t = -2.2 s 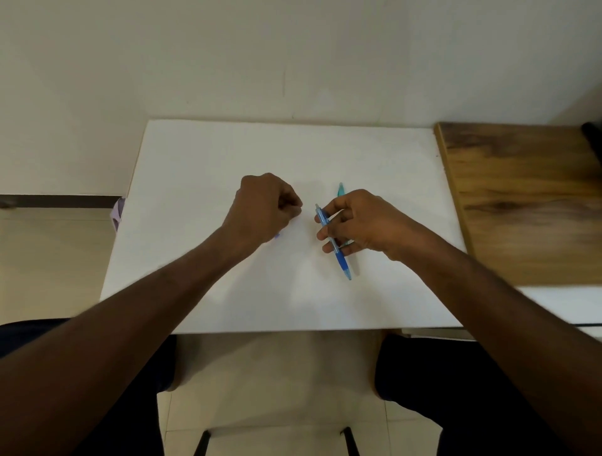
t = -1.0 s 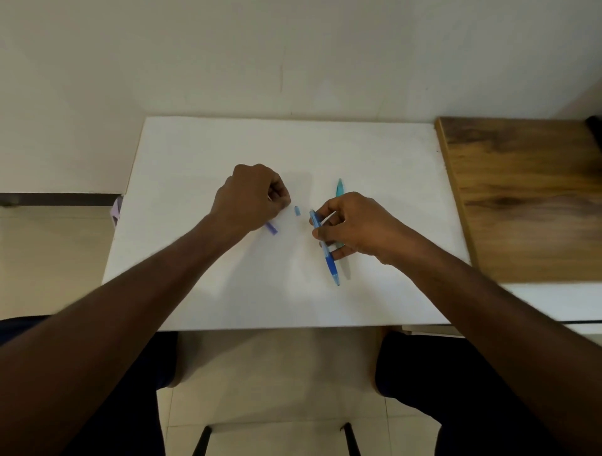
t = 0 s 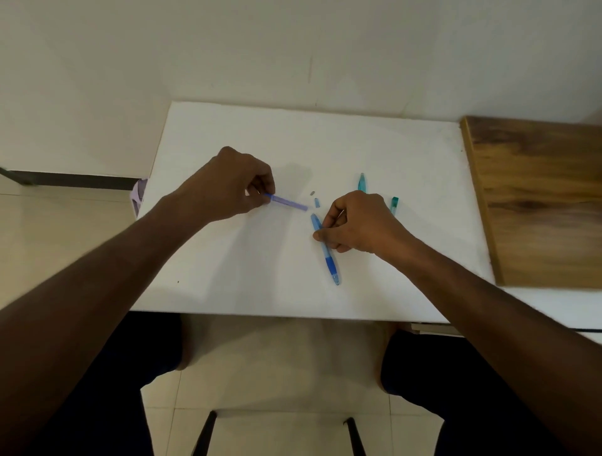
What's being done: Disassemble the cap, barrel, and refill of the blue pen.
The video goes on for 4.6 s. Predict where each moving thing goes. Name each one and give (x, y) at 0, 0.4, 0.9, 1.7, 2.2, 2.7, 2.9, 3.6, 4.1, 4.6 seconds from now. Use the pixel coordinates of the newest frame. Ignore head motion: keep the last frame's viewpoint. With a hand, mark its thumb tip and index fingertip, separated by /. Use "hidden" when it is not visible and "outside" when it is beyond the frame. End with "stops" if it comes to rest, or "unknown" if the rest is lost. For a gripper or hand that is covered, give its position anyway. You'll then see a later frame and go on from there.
purple lead refill tube: (287, 202) (311, 203) (331, 197) (335, 191) (334, 175) (339, 170) (343, 165) (358, 155) (341, 161) (342, 160)
small dark blue tube cap: (268, 196) hidden hidden (293, 212) stops
thin pencil lead: hidden hidden hidden hidden hidden hidden hidden (322, 157) (314, 145) (314, 142)
left hand: (263, 197)/(266, 193) (293, 186)/(297, 178) (308, 177)/(310, 180) (273, 135)/(307, 160) (240, 124)/(332, 130) (242, 120)/(333, 129) (276, 120)/(325, 142) (307, 157)/(309, 158) (291, 129)/(294, 133) (288, 123)/(292, 132)
right hand: (311, 233)/(326, 230) (317, 181)/(319, 184) (324, 190)/(319, 190) (318, 180)/(320, 181) (320, 172)/(317, 170) (325, 164)/(320, 162) (332, 157)/(325, 159) (348, 148)/(341, 147) (344, 160)/(334, 157) (345, 160)/(335, 157)

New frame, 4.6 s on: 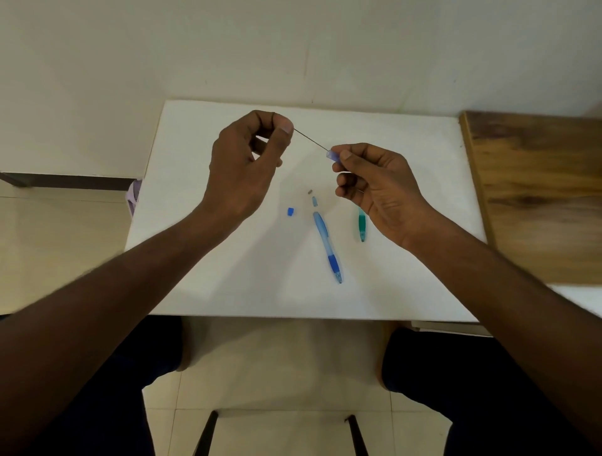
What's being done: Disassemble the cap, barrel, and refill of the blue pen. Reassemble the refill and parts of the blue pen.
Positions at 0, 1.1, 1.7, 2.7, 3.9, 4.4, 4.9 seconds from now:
blue mechanical pencil: (328, 247) (328, 247) (328, 247) (328, 247) (328, 247) (328, 247) (327, 206)
purple lead refill tube: (339, 160) (330, 161) (329, 162) (354, 162) (330, 204) stops
thin pencil lead: (310, 140) (316, 150) (315, 149) (301, 171) (299, 187) (300, 185) (282, 150)
left hand: (283, 121)/(288, 130) (302, 140)/(303, 142) (303, 140)/(305, 141) (278, 141)/(285, 150) (282, 160)/(286, 169) (285, 159)/(290, 167) (264, 133)/(273, 145)
right hand: (342, 158)/(332, 155) (336, 161)/(324, 158) (334, 162)/(323, 157) (346, 154)/(339, 150) (324, 184)/(336, 196) (306, 225)/(332, 222) (319, 201)/(326, 198)

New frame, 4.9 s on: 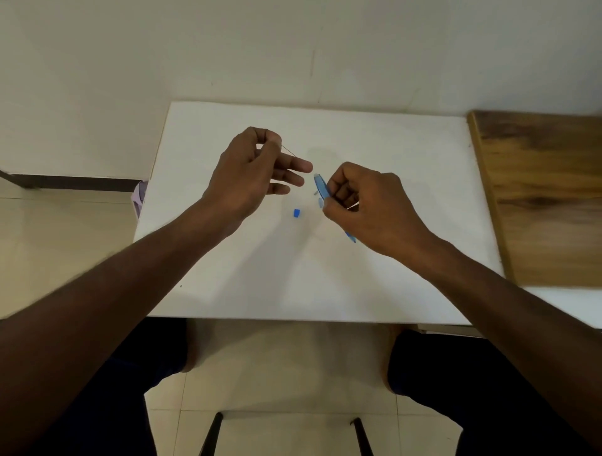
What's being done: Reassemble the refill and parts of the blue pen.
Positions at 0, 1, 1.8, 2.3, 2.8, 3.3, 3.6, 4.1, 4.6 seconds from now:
blue mechanical pencil: (335, 208) (338, 207) (302, 174) (283, 184) (280, 190) (289, 169) (290, 170) (289, 173) (279, 192)
tiny pencil eraser plug: (316, 194) (316, 194) (316, 194) (316, 194) (315, 177) (314, 157) (312, 158) (311, 161) (316, 181)
thin pencil lead: (289, 151) (303, 164) hidden hidden hidden hidden hidden hidden hidden
left hand: (272, 134)/(280, 146) (292, 151)/(292, 157) (301, 153)/(296, 155) (289, 160)/(285, 163) (292, 167)/(284, 170) (299, 168)/(297, 169) (298, 169)/(296, 170) (298, 173)/(296, 173) (301, 187)/(302, 185)
right hand: (327, 203)/(333, 200) (326, 197)/(332, 193) (325, 170)/(328, 166) (317, 184)/(314, 179) (312, 174)/(312, 176) (319, 158)/(314, 149) (318, 155)/(322, 143) (317, 162)/(324, 149) (319, 183)/(329, 170)

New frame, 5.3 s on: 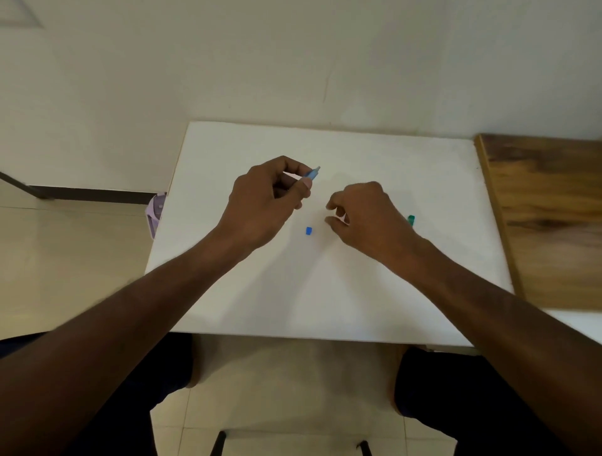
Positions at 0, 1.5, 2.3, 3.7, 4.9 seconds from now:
blue mechanical pencil: (296, 186) (310, 192) (326, 207) (331, 233) (331, 233)
purple lead refill tube: (354, 228) (354, 228) (354, 228) (337, 210) (340, 219)
small dark blue tube cap: (309, 230) (309, 230) (309, 230) (316, 187) (323, 204)
translucent light blue pencil cap: hidden (329, 184) (317, 165) hidden hidden
left hand: (305, 178)/(307, 175) (315, 192)/(319, 190) (323, 179)/(316, 186) (311, 184)/(314, 181) (315, 190)/(316, 189)
right hand: (325, 213)/(327, 205) (336, 178)/(327, 178) (319, 209)/(326, 202) (327, 193)/(331, 202) (325, 200)/(322, 207)

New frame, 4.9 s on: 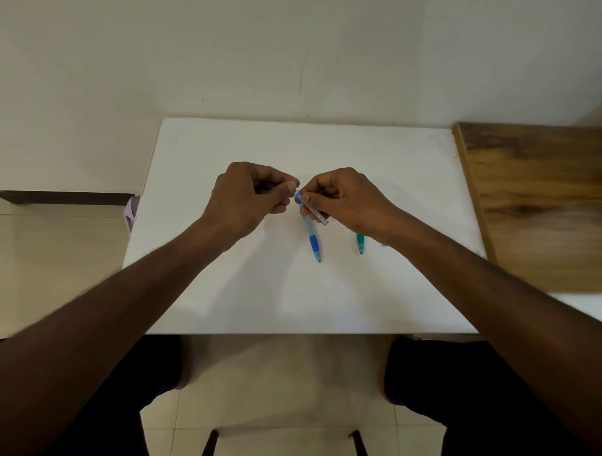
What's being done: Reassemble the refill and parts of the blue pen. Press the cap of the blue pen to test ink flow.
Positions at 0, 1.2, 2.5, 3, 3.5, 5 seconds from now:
blue mechanical pencil: (309, 228) (315, 227) (363, 152) (359, 164) stops
purple lead refill tube: (314, 212) (404, 218) hidden hidden hidden hidden
small dark blue tube cap: (299, 197) (401, 201) hidden hidden hidden hidden
left hand: (291, 184)/(292, 183) (321, 227)/(309, 199) (309, 231)/(298, 189) (320, 237)/(302, 188) stops
right hand: (302, 193)/(300, 201) (394, 205)/(411, 208) (385, 92)/(362, 143) (371, 98)/(378, 149) (377, 92)/(381, 149) (384, 84)/(376, 155)

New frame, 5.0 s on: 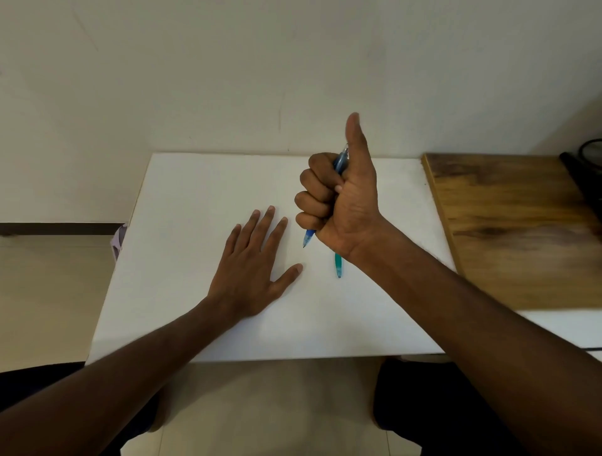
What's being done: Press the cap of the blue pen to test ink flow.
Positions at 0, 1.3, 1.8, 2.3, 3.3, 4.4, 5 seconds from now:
blue mechanical pencil: (326, 196) (333, 193) (335, 189) (363, 120) (385, 90) (376, 102) (373, 116)
translucent light blue pencil cap: (347, 149) (358, 148) (360, 140) (401, 43) (432, 6) (417, 24) (413, 56)
left hand: (300, 262)/(282, 216) (300, 262)/(282, 216) (300, 262)/(283, 215) (298, 262)/(282, 214) (298, 263)/(283, 214) (298, 263)/(283, 215) (263, 187)/(326, 197)
right hand: (345, 128)/(340, 188) (348, 137)/(347, 183) (351, 126)/(347, 181) (388, 21)/(394, 100) outside/(424, 64) (407, 15)/(407, 77) (407, 45)/(400, 94)

